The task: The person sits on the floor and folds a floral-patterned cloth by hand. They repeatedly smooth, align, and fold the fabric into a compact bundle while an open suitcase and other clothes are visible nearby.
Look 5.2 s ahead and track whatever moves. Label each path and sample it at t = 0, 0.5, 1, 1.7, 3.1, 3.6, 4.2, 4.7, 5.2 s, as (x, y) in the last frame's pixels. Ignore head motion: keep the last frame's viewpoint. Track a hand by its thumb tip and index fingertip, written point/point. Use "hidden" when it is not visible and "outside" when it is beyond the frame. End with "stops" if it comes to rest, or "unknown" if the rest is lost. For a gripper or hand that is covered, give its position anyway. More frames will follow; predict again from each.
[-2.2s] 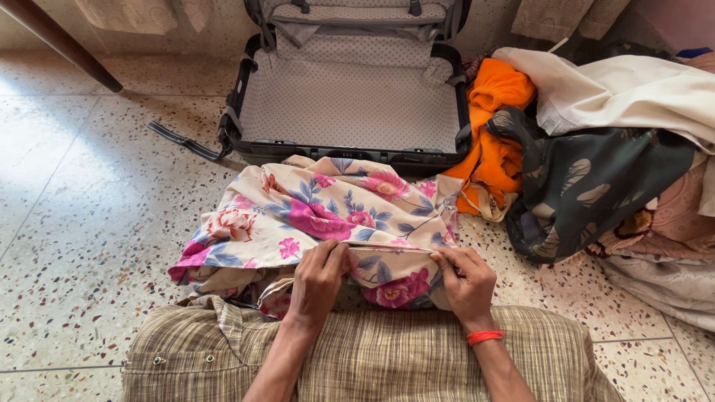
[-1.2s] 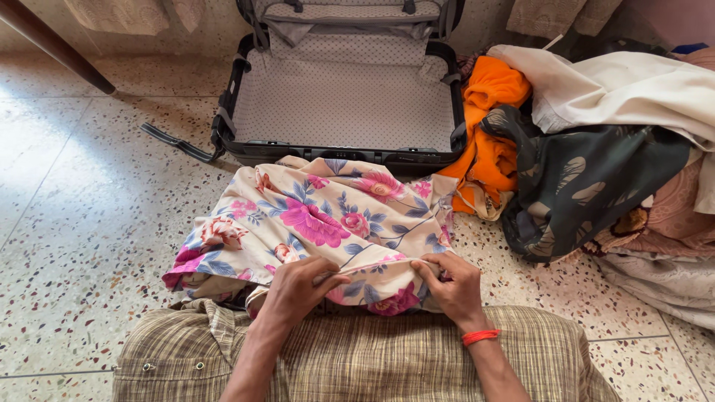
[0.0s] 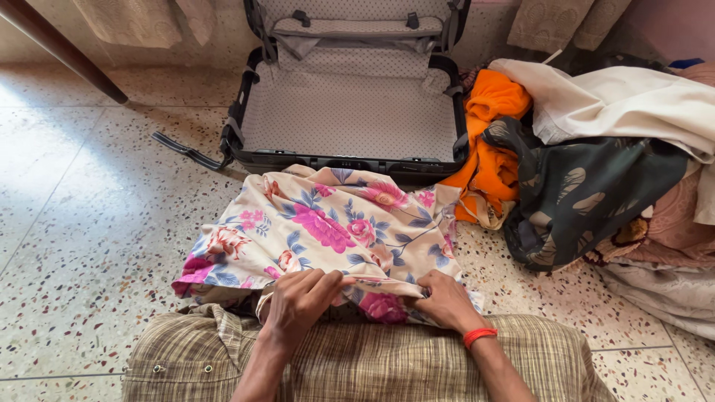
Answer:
cream floral-patterned cloth: (330, 242) (325, 231) (340, 223) (340, 243) (346, 233) stops
left hand: (348, 281)/(335, 277) (327, 266)/(324, 260) (266, 250)/(260, 232) (298, 275)/(303, 264) (296, 252)/(294, 246) (250, 254)/(248, 240) (322, 275)/(330, 238) (341, 277)/(339, 262) (351, 293)/(357, 284)
right hand: (405, 302)/(413, 293) (465, 220)/(470, 229) (457, 263)/(448, 245) (359, 321)/(369, 307) (424, 283)/(421, 266) (430, 273)/(433, 265) (431, 261)/(435, 256) (438, 267)/(441, 260) (383, 304)/(382, 273)

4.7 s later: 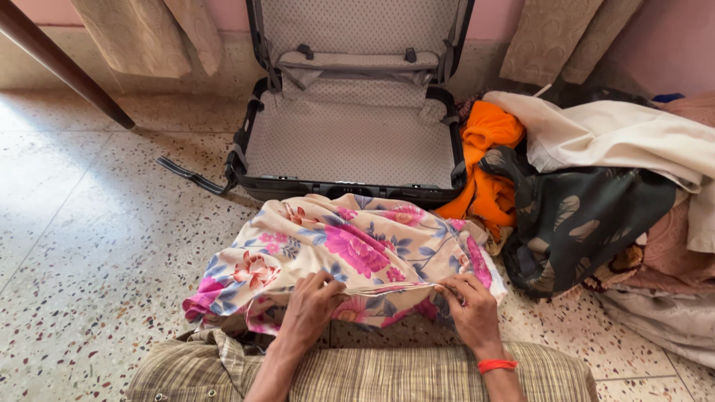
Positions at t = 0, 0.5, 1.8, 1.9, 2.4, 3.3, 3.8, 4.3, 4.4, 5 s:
cream floral-patterned cloth: (346, 262) (344, 258) (376, 257) (373, 258) (377, 261) (380, 267) (383, 266) (382, 268) (379, 267) (371, 272)
left hand: (344, 298)/(343, 284) (354, 314)/(360, 306) (332, 292)/(325, 290) (344, 300)/(341, 294) (354, 315)/(326, 266) (342, 309)/(321, 303) (308, 275)/(297, 261) (343, 281)/(298, 262) (352, 292)/(298, 259) (234, 272)/(236, 257)
right hand: (440, 289)/(442, 282) (386, 326)/(385, 295) (461, 281)/(468, 263) (411, 309)/(422, 274) (440, 284)/(432, 270) (443, 282)/(438, 270) (443, 293)/(432, 274) (440, 292)/(430, 273) (438, 293)/(430, 274) (459, 287)/(450, 267)

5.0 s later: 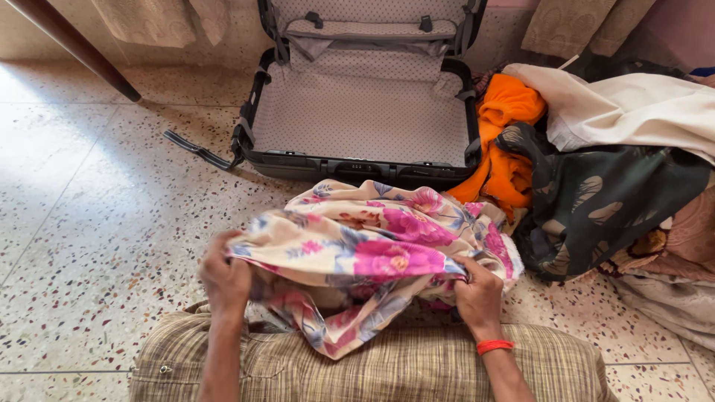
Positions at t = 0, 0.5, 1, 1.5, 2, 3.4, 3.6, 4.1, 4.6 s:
cream floral-patterned cloth: (374, 257) (381, 252) (378, 265) (333, 193) (344, 238) (351, 238) (353, 239) (353, 232) (350, 238)
left hand: (234, 254)/(236, 238) (261, 269)/(253, 233) (234, 274)/(228, 271) (192, 240)/(197, 226) (194, 259)/(190, 248) (266, 255)/(240, 251) (251, 256)/(239, 253) (232, 256)/(226, 255) (232, 290)/(233, 272)
right hand: (464, 274)/(456, 252) (470, 266)/(469, 248) (460, 274)/(450, 264) (490, 230)/(482, 220) (466, 272)/(455, 252) (463, 280)/(453, 261) (445, 292)/(437, 279) (467, 269)/(460, 253) (469, 266)/(464, 252)

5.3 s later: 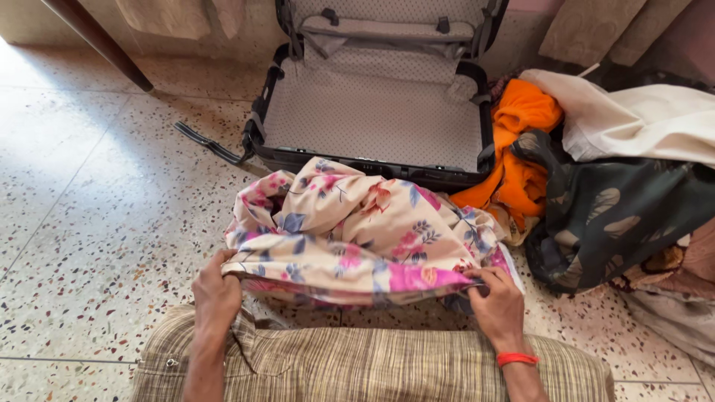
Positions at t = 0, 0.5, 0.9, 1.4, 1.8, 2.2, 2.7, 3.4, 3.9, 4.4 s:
left hand: (227, 273)/(231, 251) (227, 269)/(235, 233) (218, 265)/(221, 246) (245, 281)/(253, 259) (212, 252)/(216, 246) (229, 252)/(224, 246) (234, 252)/(232, 242) (236, 248)/(235, 243) (228, 248)/(237, 237) (231, 247)/(239, 237)
right hand: (475, 283)/(471, 273) (460, 292)/(453, 272) (482, 270)/(482, 260) (472, 275)/(475, 262) (487, 273)/(482, 257) (484, 269)/(483, 259) (486, 264)/(486, 256) (439, 285)/(441, 279) (402, 302)/(395, 286) (391, 310)/(401, 305)

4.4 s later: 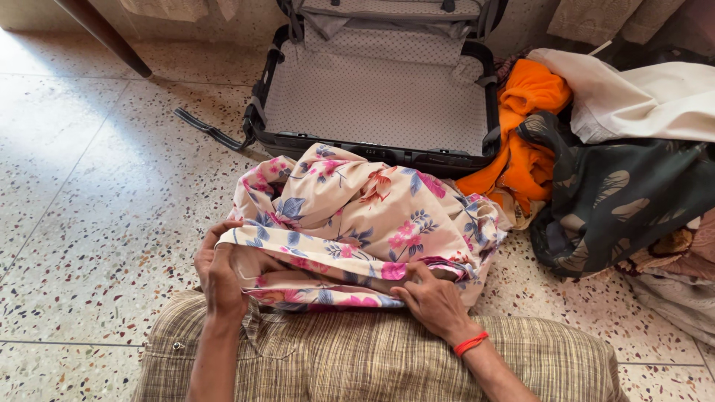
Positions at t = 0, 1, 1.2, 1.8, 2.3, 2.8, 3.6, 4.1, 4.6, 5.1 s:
cream floral-patterned cloth: (360, 231) (356, 227) (356, 225) (357, 240) (362, 245) (357, 249) (337, 221) (339, 227) (359, 227) (336, 234)
left hand: (231, 234)/(238, 224) (193, 237)/(198, 225) (193, 245)/(185, 233) (251, 260)/(258, 274) (290, 338)/(281, 317) (273, 278)/(262, 281) (193, 265)/(197, 245) (434, 315)/(429, 262) (389, 246)/(383, 213) (457, 372)/(479, 343)
right hand: (393, 295)/(403, 291) (450, 264)/(456, 252) (463, 255)/(466, 250) (452, 282)/(448, 272) (465, 287)/(468, 281) (467, 299)/(480, 295) (485, 265)/(498, 257) (638, 191)/(582, 210) outside (462, 381)/(436, 384)

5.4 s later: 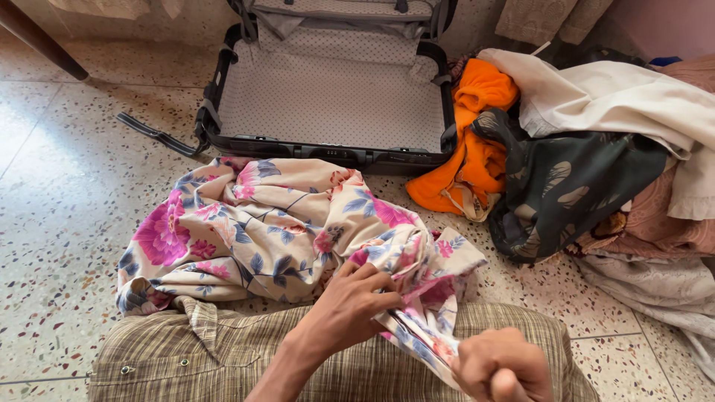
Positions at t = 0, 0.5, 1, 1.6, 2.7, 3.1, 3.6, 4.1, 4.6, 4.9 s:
cream floral-patterned cloth: (302, 240) (305, 247) (301, 243) (297, 245) (324, 198) (281, 238) (276, 232) (273, 235) (274, 233) (279, 235)
left hand: (391, 333)/(398, 308) (343, 274)/(337, 274) (360, 303)/(353, 276) (313, 248)/(309, 237) (193, 155)/(178, 146) (249, 272)/(248, 253) (194, 237)/(184, 228) (241, 268)/(262, 238) (270, 264)/(280, 247) (265, 270)/(275, 253)
right hand: (494, 385)/(481, 398) (431, 370)/(441, 318) (467, 266)/(461, 244) (448, 224)/(445, 204) (553, 162)/(562, 173) (457, 273)/(452, 264) (492, 228)/(489, 225) (441, 289)/(439, 268) (443, 267)/(430, 250) (446, 279)/(432, 257)

